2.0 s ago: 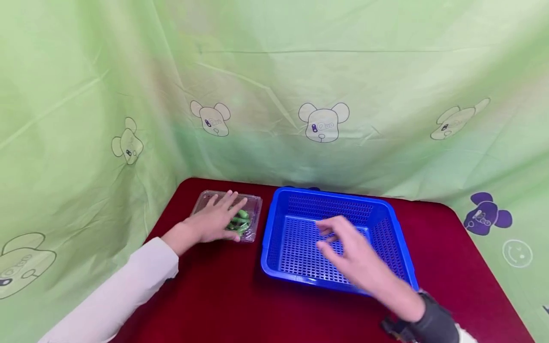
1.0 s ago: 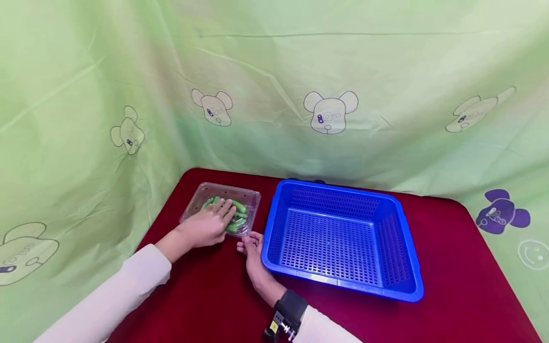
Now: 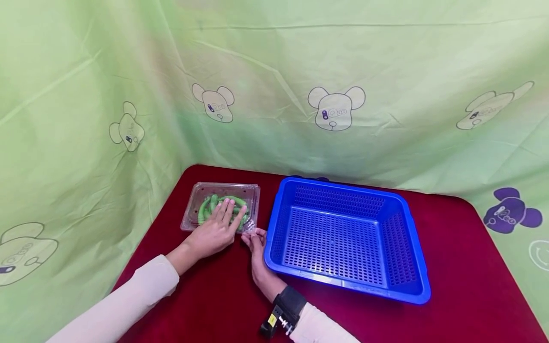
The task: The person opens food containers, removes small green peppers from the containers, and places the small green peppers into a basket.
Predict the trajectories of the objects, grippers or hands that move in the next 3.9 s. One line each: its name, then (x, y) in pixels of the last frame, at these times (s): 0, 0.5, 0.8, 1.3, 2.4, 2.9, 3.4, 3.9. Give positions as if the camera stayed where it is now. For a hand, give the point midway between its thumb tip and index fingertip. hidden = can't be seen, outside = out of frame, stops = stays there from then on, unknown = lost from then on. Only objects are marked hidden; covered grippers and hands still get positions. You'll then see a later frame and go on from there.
left hand: (241, 220) (236, 220) (235, 220) (236, 211) (227, 205) (219, 228) (230, 225) (232, 227)
right hand: (257, 232) (253, 230) (253, 231) (257, 229) (239, 231) (246, 228) (243, 234) (245, 236)

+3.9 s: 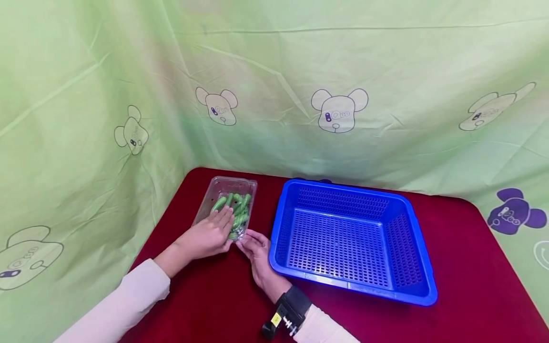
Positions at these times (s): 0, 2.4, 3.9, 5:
thin small green pepper: hidden (238, 201) (239, 200) (284, 174)
left hand: (236, 230) (211, 204) (241, 208) (285, 173)
right hand: (249, 238) (282, 318) (416, 309) (415, 309)

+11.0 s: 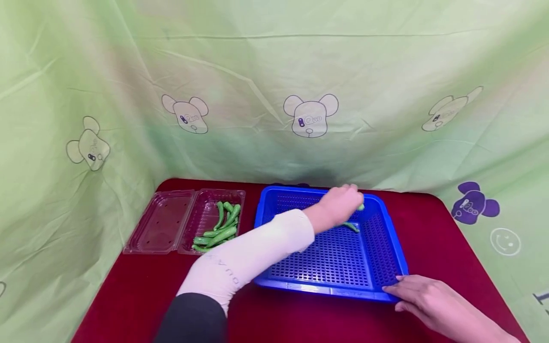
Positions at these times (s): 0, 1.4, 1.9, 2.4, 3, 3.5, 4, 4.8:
plump curved green pepper: (359, 206) hidden (343, 230) stops
small curved green pepper: (220, 214) (220, 214) (220, 214) (220, 214) (220, 214) (220, 218) (241, 206) (292, 179)
left hand: (361, 209) (361, 234) (349, 208) (260, 177) (226, 210) (224, 216) unknown

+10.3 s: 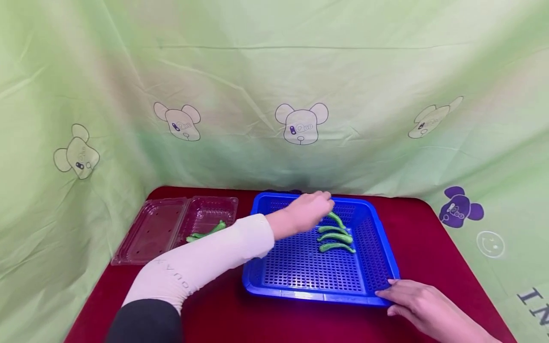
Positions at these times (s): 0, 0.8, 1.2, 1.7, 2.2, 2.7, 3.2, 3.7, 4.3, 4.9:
long slender green pepper: (335, 217) (350, 253) (347, 255) (345, 253) (337, 252) stops
left hand: (331, 214) (347, 258) (345, 260) (344, 255) (330, 242) (233, 202) (203, 238) (202, 258) (206, 261) (208, 253)

